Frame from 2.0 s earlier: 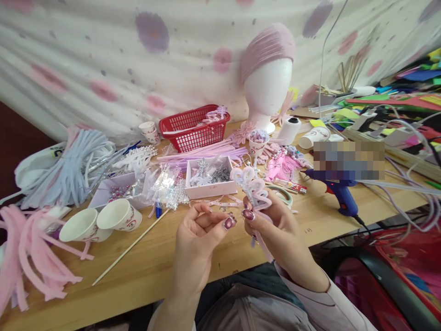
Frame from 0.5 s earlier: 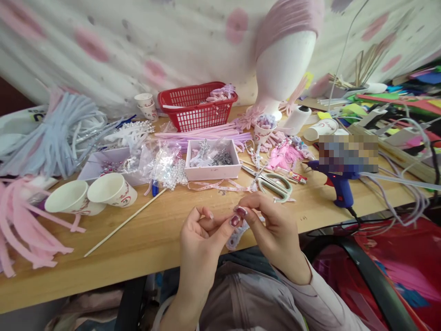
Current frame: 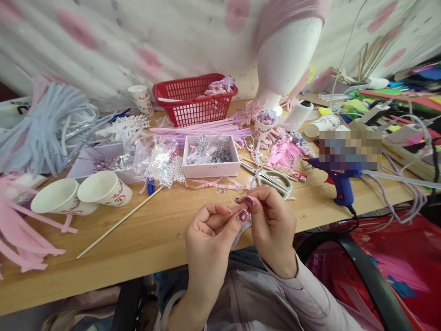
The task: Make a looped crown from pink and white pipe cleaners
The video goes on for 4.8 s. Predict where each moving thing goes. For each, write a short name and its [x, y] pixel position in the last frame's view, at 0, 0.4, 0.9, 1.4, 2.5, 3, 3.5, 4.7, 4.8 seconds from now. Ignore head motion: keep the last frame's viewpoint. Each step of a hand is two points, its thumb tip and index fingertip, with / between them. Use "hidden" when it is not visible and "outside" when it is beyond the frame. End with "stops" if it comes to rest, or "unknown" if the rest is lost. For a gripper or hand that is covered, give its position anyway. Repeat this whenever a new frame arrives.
pink and white looped pipe cleaner crown: [241, 232] [240, 226] [237, 230] [243, 207] [210, 219] [209, 220] [203, 224] [206, 227] [206, 226]
left hand: [247, 209]/[228, 214] [187, 206]/[180, 200] [173, 206]/[176, 203] [180, 212]/[153, 191] [209, 213]/[211, 213] [206, 214]/[206, 212] [203, 212]/[202, 211] [199, 233]/[221, 231] [196, 227]/[221, 230]
right hand: [247, 197]/[243, 204] [315, 171]/[302, 201] [243, 232]/[230, 220] [242, 214]/[246, 208] [224, 206]/[218, 210] [226, 212]/[216, 213] [221, 221]/[212, 221] [220, 217]/[223, 207] [225, 217]/[225, 207]

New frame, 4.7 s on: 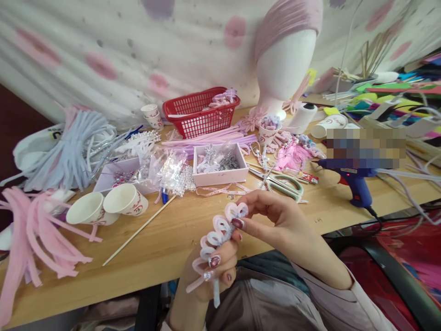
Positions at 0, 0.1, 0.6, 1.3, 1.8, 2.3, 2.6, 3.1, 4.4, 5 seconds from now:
pink and white looped pipe cleaner crown: [220, 232] [220, 231] [210, 227] [222, 232] [229, 232] [231, 230] [228, 231] [228, 231] [234, 240] [232, 239]
left hand: [213, 238]/[235, 236] [210, 233]/[234, 235] [200, 232]/[215, 232] [219, 229]/[234, 239] [224, 211]/[221, 216] [226, 215]/[227, 216] [224, 215]/[229, 216] [224, 218]/[229, 222] [225, 227]/[230, 228] [228, 229]/[231, 233]
right hand: [232, 222]/[235, 213] [237, 222]/[236, 213] [251, 200]/[253, 222] [236, 221]/[237, 226] [235, 231]/[239, 232] [237, 224]/[238, 226] [234, 225]/[238, 230] [234, 223]/[236, 230] [242, 231]/[248, 237] [235, 230]/[247, 237]

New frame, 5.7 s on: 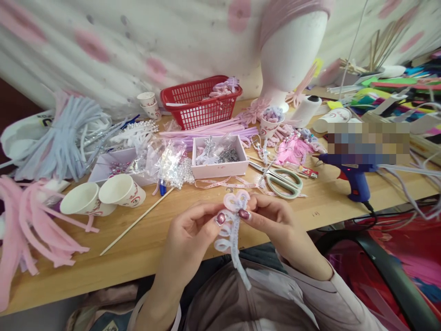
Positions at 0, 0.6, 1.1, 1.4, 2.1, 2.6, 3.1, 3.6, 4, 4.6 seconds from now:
pink and white looped pipe cleaner crown: [232, 223] [264, 229] [240, 214] [238, 216] [238, 222] [239, 221] [245, 225] [244, 221] [241, 228] [240, 231]
left hand: [224, 213]/[229, 209] [239, 210]/[243, 210] [223, 204]/[222, 204] [224, 204]/[223, 202] [233, 219]/[235, 223] [234, 218]/[234, 224] [241, 223]/[240, 227] [236, 223]/[234, 217] [236, 217]/[236, 215] [240, 222]/[236, 222]
right hand: [238, 212]/[245, 221] [250, 220]/[247, 228] [256, 196]/[235, 212] [247, 207]/[240, 210] [250, 209]/[248, 218] [256, 213]/[250, 220] [266, 218]/[253, 222] [251, 218]/[245, 216] [246, 221]/[242, 226] [245, 222]/[239, 221]

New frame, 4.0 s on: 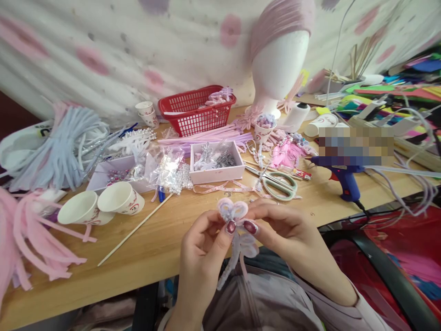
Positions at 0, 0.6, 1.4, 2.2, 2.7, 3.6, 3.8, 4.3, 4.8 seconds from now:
left hand: [235, 219]/[234, 218] [238, 224]/[235, 225] [237, 226]/[233, 227] [239, 224]/[232, 232] [234, 222]/[236, 223] [231, 218]/[232, 223] [229, 220]/[231, 222] [228, 221]/[228, 218] [238, 226]/[239, 226]
right hand: [244, 223]/[241, 228] [243, 224]/[237, 223] [247, 218]/[237, 222] [252, 221]/[239, 226] [248, 221]/[240, 221] [243, 217]/[241, 220] [241, 219]/[244, 219] [238, 221]/[240, 229] [243, 221]/[239, 226]

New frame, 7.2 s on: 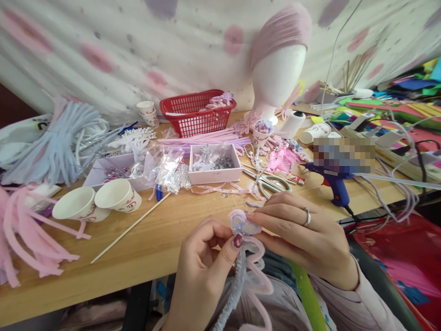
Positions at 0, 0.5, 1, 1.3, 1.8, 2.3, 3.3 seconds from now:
pink and white looped pipe cleaner crown: [244, 239] [239, 229] [243, 228] [244, 225] [238, 217] [227, 210] [226, 217]
left hand: [242, 231]/[238, 249] [235, 221]/[229, 226] [240, 220]/[241, 222] [242, 219]/[240, 226] [231, 211]/[230, 212] [222, 208]/[217, 202] [221, 216]/[215, 205]
right hand: [255, 231]/[246, 219] [267, 216]/[257, 210] [251, 218]/[242, 223] [251, 215]/[244, 221] [258, 221]/[248, 213] [259, 221]/[257, 206] [240, 220]/[238, 224]

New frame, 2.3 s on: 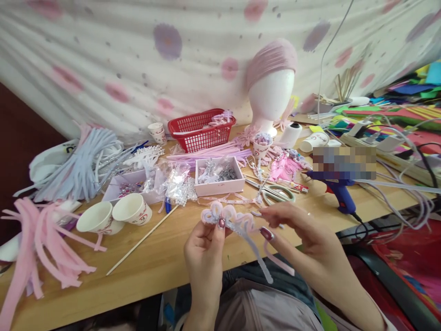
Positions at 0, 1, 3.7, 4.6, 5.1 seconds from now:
pink and white looped pipe cleaner crown: [231, 219] [230, 225] [241, 230] [249, 236] [248, 235]
blue hot glue gun: [338, 184] [338, 184] [377, 198] [337, 227] [341, 227]
left hand: [226, 217]/[222, 212] [226, 225]/[220, 215] [237, 226]/[237, 227] [247, 234]/[247, 235] [245, 233]/[244, 234]
right hand: [261, 229]/[257, 214] [242, 227]/[242, 231] [345, 199]/[338, 210] [325, 235]/[302, 218] [331, 234]/[301, 219]

